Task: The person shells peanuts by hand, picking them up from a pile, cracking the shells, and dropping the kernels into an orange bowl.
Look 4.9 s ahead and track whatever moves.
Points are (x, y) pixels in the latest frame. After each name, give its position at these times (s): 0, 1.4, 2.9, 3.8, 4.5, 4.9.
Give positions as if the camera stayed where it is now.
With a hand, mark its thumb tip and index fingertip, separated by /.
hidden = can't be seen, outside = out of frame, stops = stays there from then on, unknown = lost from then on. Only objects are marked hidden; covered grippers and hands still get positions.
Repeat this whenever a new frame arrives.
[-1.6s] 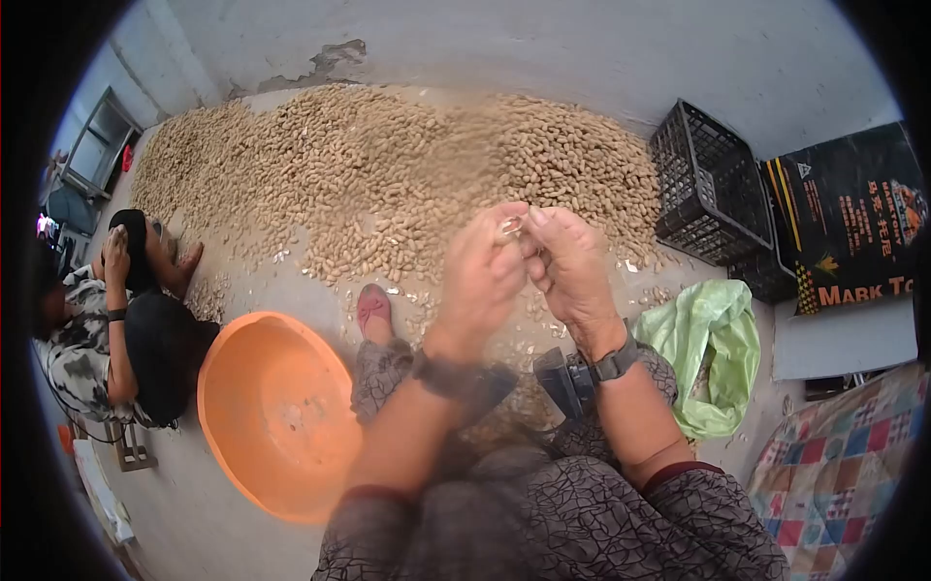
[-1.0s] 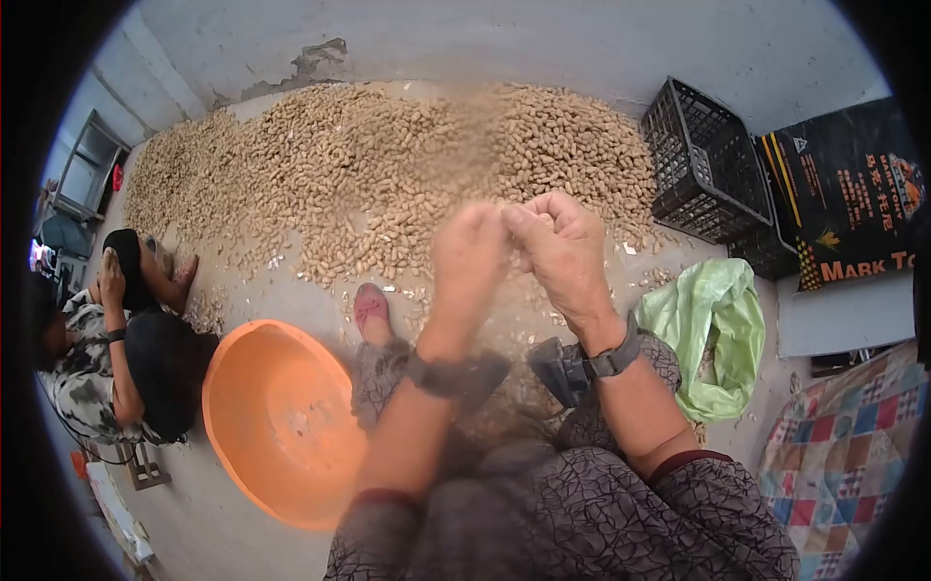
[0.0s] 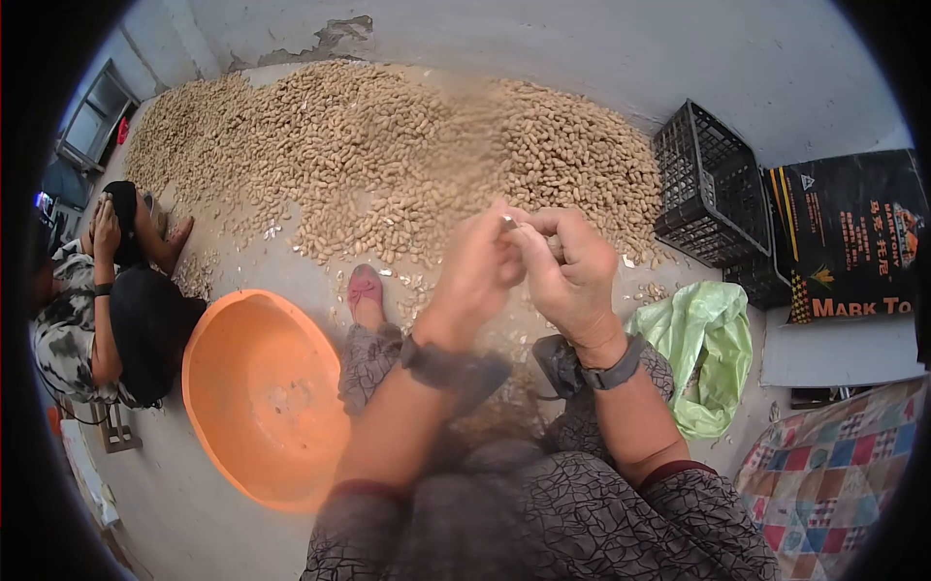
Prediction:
peanut pod: hidden hidden (508, 270) (580, 265) (593, 264) (561, 242)
left hand: (499, 200)/(522, 222) (235, 287)/(257, 295) (502, 275)/(508, 266) (575, 302)/(597, 270) (583, 301)/(599, 259) (550, 254)/(569, 253)
right hand: (519, 238)/(521, 227) (534, 220)/(514, 247) (553, 253)/(521, 261) (563, 268)/(545, 270) (576, 283)/(566, 286) (542, 281)/(540, 270)

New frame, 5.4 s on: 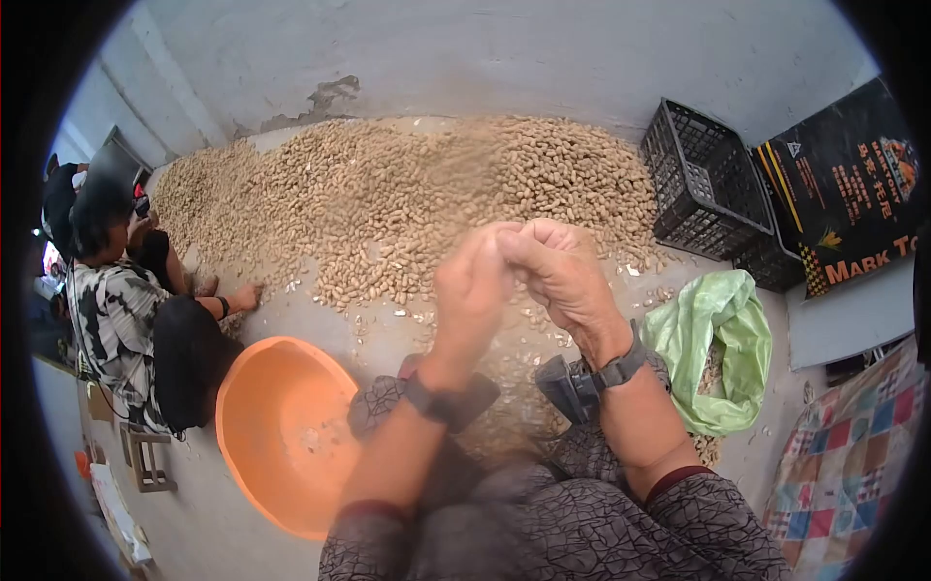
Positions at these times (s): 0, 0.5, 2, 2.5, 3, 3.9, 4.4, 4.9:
left hand: (493, 239)/(514, 227) (469, 234)/(488, 245) (518, 291)/(522, 291) (464, 249)/(479, 247) (451, 239)/(472, 260) (486, 277)/(511, 256) (499, 289)/(516, 256) (501, 269)/(507, 222)
right hand: (509, 239)/(504, 258) (484, 248)/(483, 258) (517, 218)/(495, 272) (495, 241)/(485, 267) (477, 269)/(493, 260) (483, 260)/(471, 267) (482, 258)/(469, 263) (483, 251)/(468, 251)

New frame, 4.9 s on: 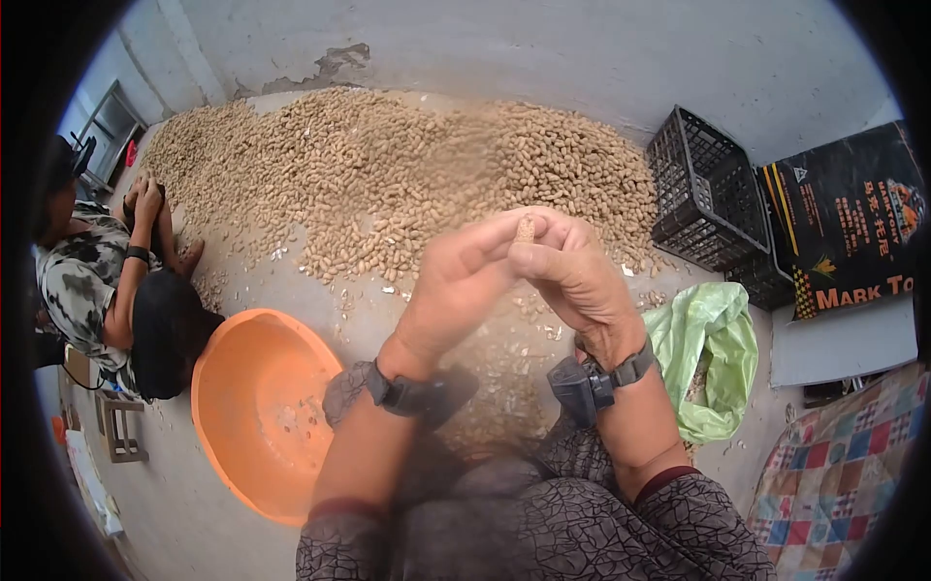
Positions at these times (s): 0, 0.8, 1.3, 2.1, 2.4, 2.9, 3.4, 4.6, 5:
peanut pod: (525, 231) (491, 216) (509, 229) (518, 255) (519, 252) (520, 247) (522, 242) (502, 286) (487, 283)
left hand: (533, 257)/(541, 207) (489, 225)/(512, 214) (498, 233)/(513, 214) (509, 258)/(528, 241) (515, 254)/(530, 250) (519, 241)/(522, 252) (496, 215)/(524, 221) (491, 263)/(500, 282) (486, 277)/(490, 295)
right hand: (517, 235)/(497, 233) (495, 237)/(483, 226) (517, 235)/(502, 239) (526, 252)/(514, 254) (528, 247)/(519, 252) (531, 245)/(534, 259) (542, 243)/(531, 252) (519, 282)/(518, 282) (498, 288)/(493, 282)

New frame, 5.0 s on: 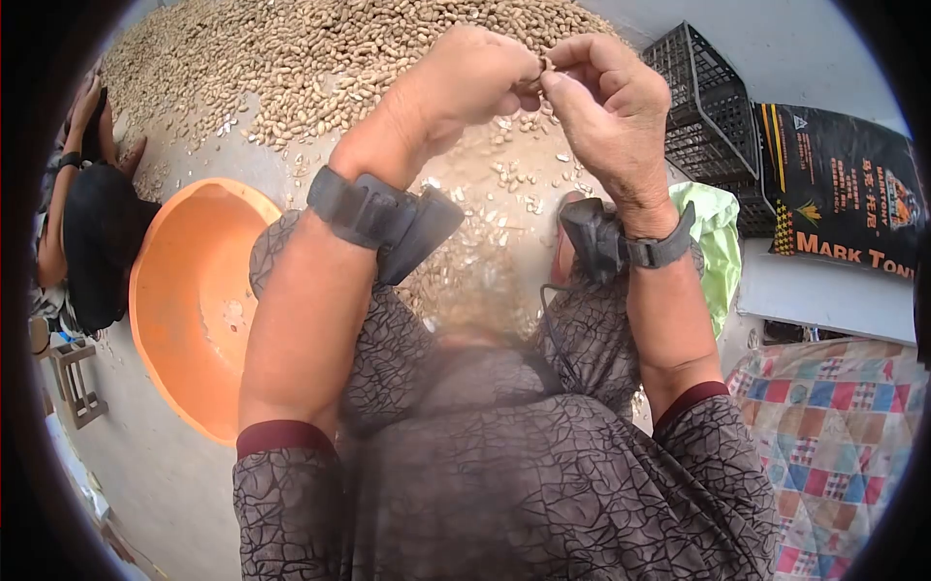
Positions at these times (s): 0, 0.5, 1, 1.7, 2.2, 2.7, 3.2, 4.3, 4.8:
peanut pod: (544, 70) (518, 83) hidden hidden hidden hidden hidden hidden hidden
left hand: (543, 63)/(543, 87) (493, 59)/(512, 71) (428, 7)/(450, 29) (386, 30)/(396, 39) (334, 47)/(363, 59) (445, 17)/(470, 34) (446, 12)/(474, 29) (417, 15)/(461, 32) (398, 26)/(429, 43)
right hand: (560, 76)/(552, 70) (537, 68)/(534, 83) (566, 154)/(565, 162) (565, 174)/(570, 178) (535, 183)/(542, 188) (528, 179)/(534, 180) (531, 184)/(532, 189) (534, 202)/(532, 208) (520, 205)/(522, 208)

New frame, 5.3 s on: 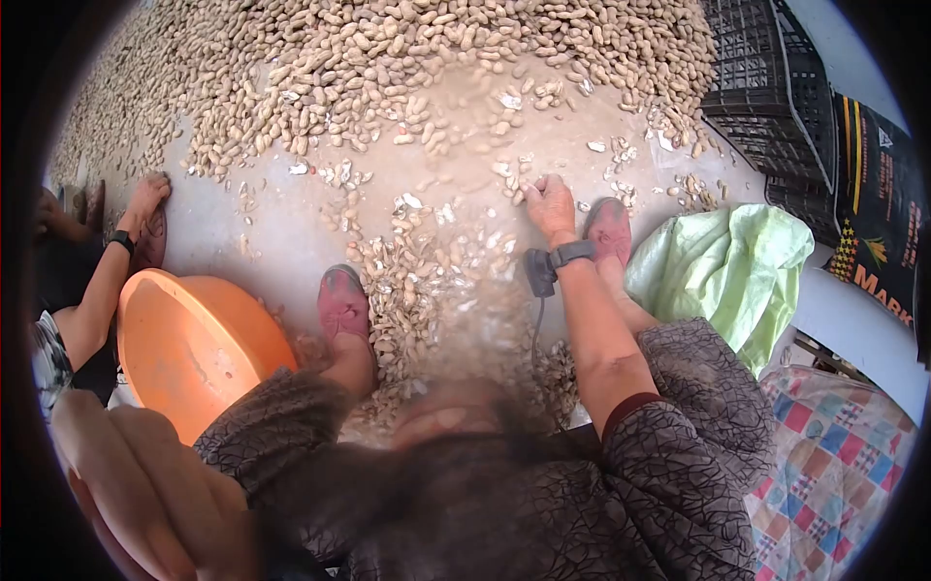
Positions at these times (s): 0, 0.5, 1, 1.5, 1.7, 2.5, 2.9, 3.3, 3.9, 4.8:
handful of peanut pods: (540, 228) (539, 220) (547, 222) (543, 212) (542, 208) (536, 193) (525, 200) (511, 210) outside hidden
left hand: (90, 438)/(137, 507) (91, 463)/(142, 523) unknown
right hand: (526, 186)/(535, 192) (531, 199)/(530, 207) (542, 203)/(531, 205) (516, 188)/(522, 182) (517, 197)/(524, 189) (530, 169)/(526, 171) (490, 194)/(496, 195) (488, 198)/(487, 198) unknown

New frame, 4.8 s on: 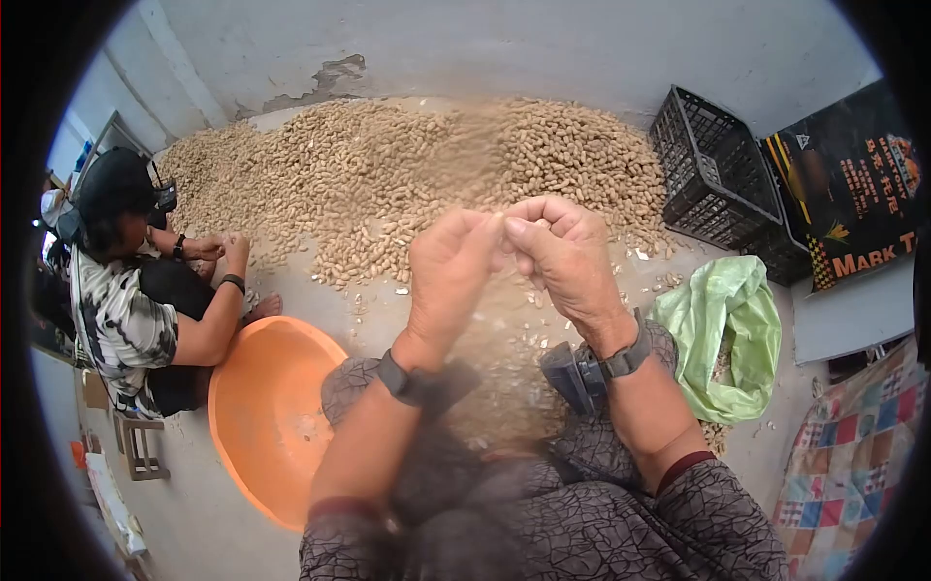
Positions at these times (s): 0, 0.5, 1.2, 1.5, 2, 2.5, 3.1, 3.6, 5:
peanut pod: (500, 218) (485, 218) (481, 235) (492, 229) (508, 222) (497, 236) (492, 220) (509, 227) hidden
left hand: (493, 222)/(502, 230) (477, 225)/(489, 222) (481, 242)/(485, 255) (489, 225)/(497, 239) (492, 206)/(500, 219) (482, 206)/(501, 220) (482, 212)/(502, 233) (500, 223)/(518, 241) (491, 221)/(508, 230)
right hand: (514, 224)/(509, 225) (494, 217)/(489, 214) (491, 232)/(487, 232) (501, 225)/(496, 227) (523, 216)/(519, 213) (505, 212)/(493, 203) (501, 227)/(495, 228) (517, 232)/(512, 223) (517, 231)/(502, 215)

